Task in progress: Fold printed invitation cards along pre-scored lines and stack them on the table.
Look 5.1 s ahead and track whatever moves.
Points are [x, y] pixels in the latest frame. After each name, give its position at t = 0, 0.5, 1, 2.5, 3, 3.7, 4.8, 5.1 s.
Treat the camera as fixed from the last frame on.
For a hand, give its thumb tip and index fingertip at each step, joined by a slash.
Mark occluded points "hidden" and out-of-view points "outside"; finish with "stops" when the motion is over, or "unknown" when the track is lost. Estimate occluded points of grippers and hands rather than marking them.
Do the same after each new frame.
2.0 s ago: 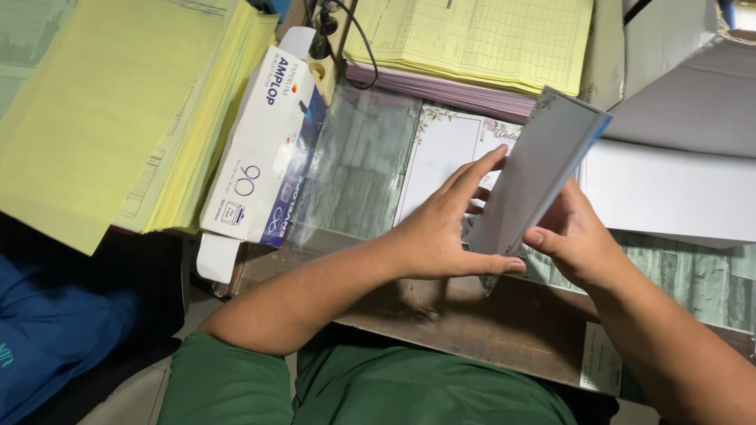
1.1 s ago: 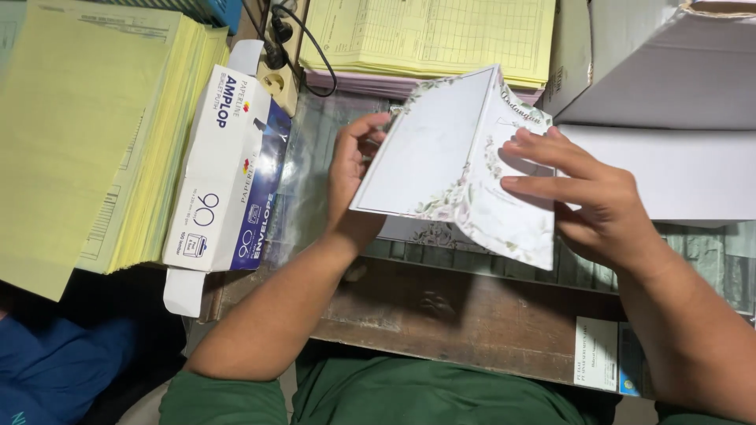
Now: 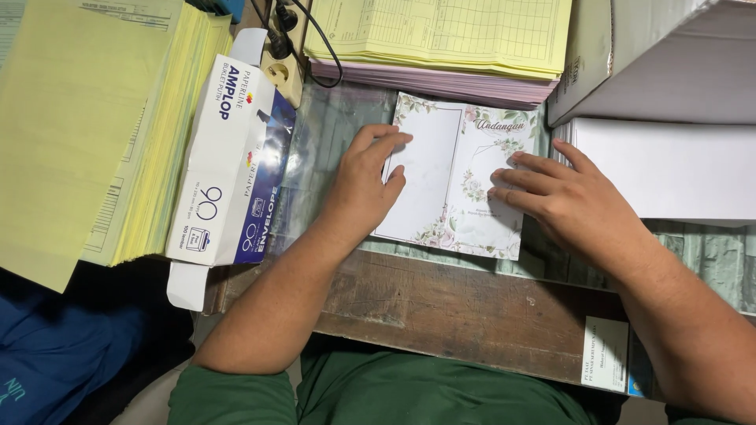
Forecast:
left hand: [396, 169]/[408, 138] [399, 170]/[406, 157] [399, 167]/[407, 152] [452, 238]/[459, 183] [452, 248]/[457, 185] [450, 247]/[453, 188] [449, 261]/[453, 211] [448, 260]/[456, 208]
right hand: [532, 204]/[494, 187] [527, 203]/[493, 186] [531, 203]/[494, 186] [526, 202]/[494, 184] [497, 181]/[470, 165] [468, 139]/[461, 104] [450, 141]/[461, 117] [465, 140]/[466, 103]

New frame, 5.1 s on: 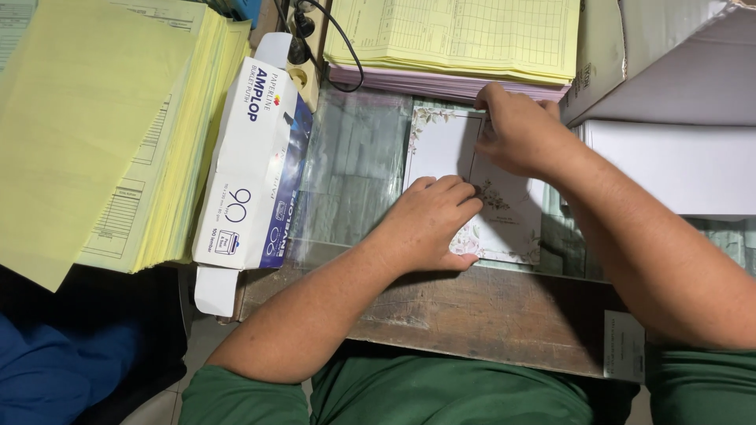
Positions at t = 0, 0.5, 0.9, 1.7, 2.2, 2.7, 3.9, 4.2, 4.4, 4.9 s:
floral invitation card: [476, 183] [489, 185] [518, 172] [517, 139] [516, 142] [514, 139] [476, 175] [480, 172] [476, 171] [475, 178]
stack of floral invitation cards: hidden [489, 189] [518, 172] [517, 139] [517, 142] [515, 139] [477, 175] [481, 172] [477, 171] [476, 178]
left hand: [471, 260]/[477, 209] [487, 202]/[443, 143] [454, 167]/[456, 154] [447, 175]/[449, 136] [441, 173]/[446, 133] [441, 173]/[448, 138] [428, 167]/[428, 150] [414, 164]/[408, 134] [415, 159]/[406, 127] [431, 164]/[413, 140]
right hand: [483, 144]/[483, 108] [519, 131]/[506, 120] [583, 170]/[571, 128] [556, 175]/[559, 141] [546, 185]/[547, 145] [544, 187]/[543, 149] [523, 193]/[535, 148] [525, 194]/[545, 124] [517, 197]/[559, 118] [515, 206]/[538, 152]

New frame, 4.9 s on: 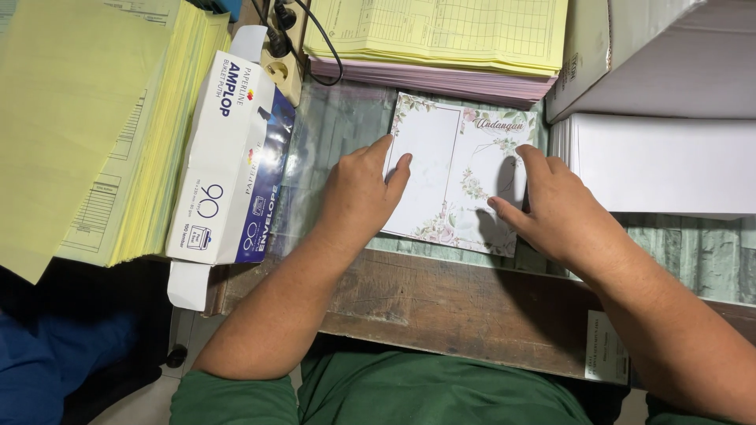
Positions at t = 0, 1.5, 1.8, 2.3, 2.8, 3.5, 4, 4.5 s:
floral invitation card: hidden hidden hidden hidden hidden hidden outside [727, 229]
clear plastic sleeve: hidden hidden hidden hidden hidden hidden outside [718, 230]
left hand: [408, 160]/[390, 134] [429, 189]/[409, 142] [430, 186]/[411, 144] [460, 235]/[454, 197] [452, 243]/[448, 202] [455, 207]/[462, 193] [463, 210]/[472, 199] [455, 230]/[474, 154]
right hand: [494, 202]/[521, 147] [485, 195]/[502, 166] [486, 199]/[501, 168] [494, 195]/[495, 178] [477, 154]/[459, 133] outside outside unknown

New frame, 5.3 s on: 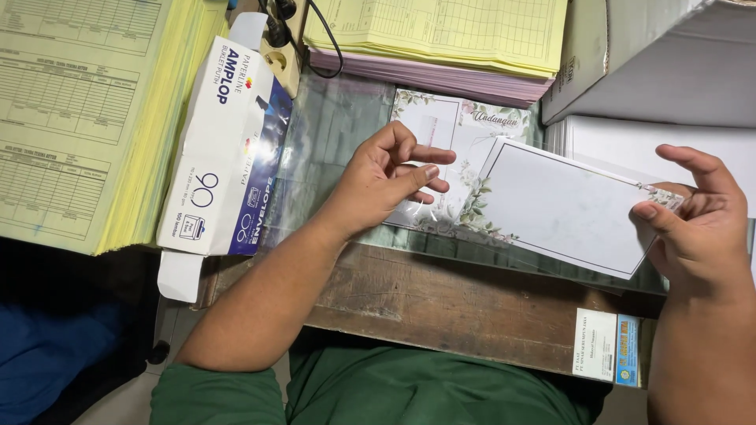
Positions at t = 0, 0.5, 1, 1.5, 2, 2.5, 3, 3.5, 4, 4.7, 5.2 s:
floral invitation card: [567, 207] [555, 207] [536, 212] [429, 106] [452, 73] [487, 87] [633, 174] [614, 209] [606, 206] [594, 197] [594, 167]
clear plastic sleeve: [526, 198] [520, 199] [510, 207] [421, 117] [524, 170] [469, 216] [449, 190] [446, 208] [409, 195] [328, 179] [338, 161]
left hand: [433, 167]/[405, 160] [448, 184]/[443, 178] [453, 205]/[455, 201] [339, 123]/[341, 93] [361, 154]/[365, 127] [387, 161]/[386, 115] [452, 291]/[463, 243] [418, 285]/[417, 292] [379, 271]/[385, 273] [293, 266]/[302, 240] [346, 261]/[366, 227]
right hand: [639, 205]/[664, 154] [627, 203]/[650, 154] [605, 209]/[630, 160] [672, 164]/[702, 145] [537, 227]/[543, 217] [475, 259]/[465, 210] [608, 184]/[623, 194] [563, 206]/[615, 199] [567, 204]/[623, 199] [562, 203]/[614, 185] [550, 195]/[553, 210]

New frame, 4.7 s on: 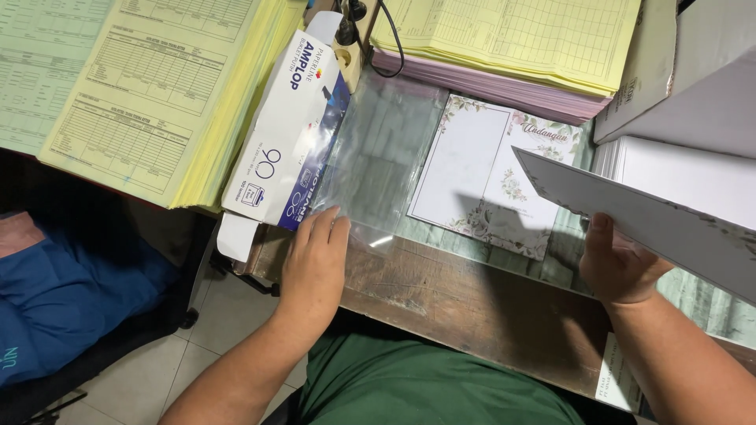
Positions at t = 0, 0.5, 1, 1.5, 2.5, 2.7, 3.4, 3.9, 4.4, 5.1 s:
floral invitation card: [638, 218] [641, 189] [575, 189] [558, 183] [551, 138] [614, 168] [581, 196] [564, 142] [524, 167] [567, 129]
clear plastic sleeve: [372, 171] [385, 154] [385, 154] [385, 154] hidden hidden hidden hidden hidden hidden
left hand: [330, 247]/[342, 224] [382, 246]/[406, 216] [545, 273]/[529, 150] [525, 266]/[514, 147] [506, 250]/[499, 133] [500, 235]/[525, 158] [508, 222]/[527, 177] [463, 146]/[458, 137] [455, 146]/[456, 122] [492, 185]/[455, 183]
right hand: [603, 222]/[660, 208] [591, 212]/[592, 228] [550, 260]/[561, 204] [552, 255]/[547, 175] [554, 207]/[548, 183] [642, 241]/[576, 179] [595, 232]/[549, 186] [588, 172]/[597, 159] [582, 184]/[619, 136] [602, 181]/[627, 162]

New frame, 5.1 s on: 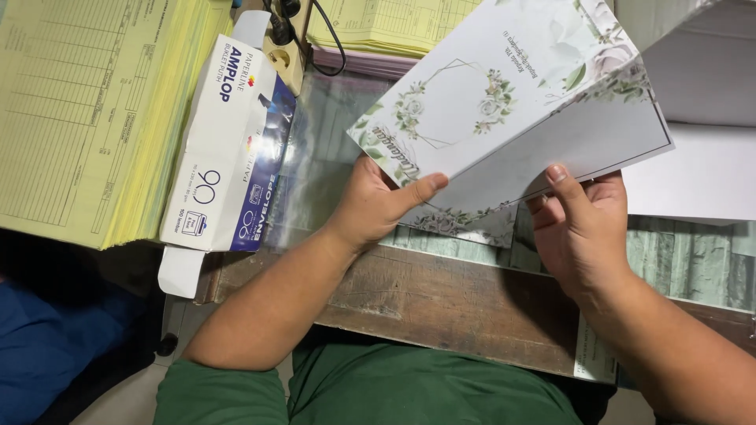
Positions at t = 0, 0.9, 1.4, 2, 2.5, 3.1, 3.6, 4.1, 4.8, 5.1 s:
floral invitation card: [514, 118] [500, 146] [483, 137] [491, 168] [579, 102] [474, 156] [462, 174] [456, 168] stops
left hand: [446, 183]/[408, 186] [434, 165]/[428, 139] [419, 150]/[409, 140] [437, 167]/[429, 147] [407, 144]/[409, 108] [394, 141]/[384, 88] [405, 161]/[401, 133] [396, 159]/[393, 127] [407, 166]/[401, 134] [448, 216]/[453, 183]
right hand: [554, 167]/[576, 145] [539, 162]/[544, 170] [553, 157]/[561, 145] [521, 177]/[530, 156] [591, 133]/[622, 104] [557, 162]/[592, 117] [521, 189]/[521, 164] [515, 192]/[513, 167] [490, 199]/[498, 176] [493, 206]/[503, 175]

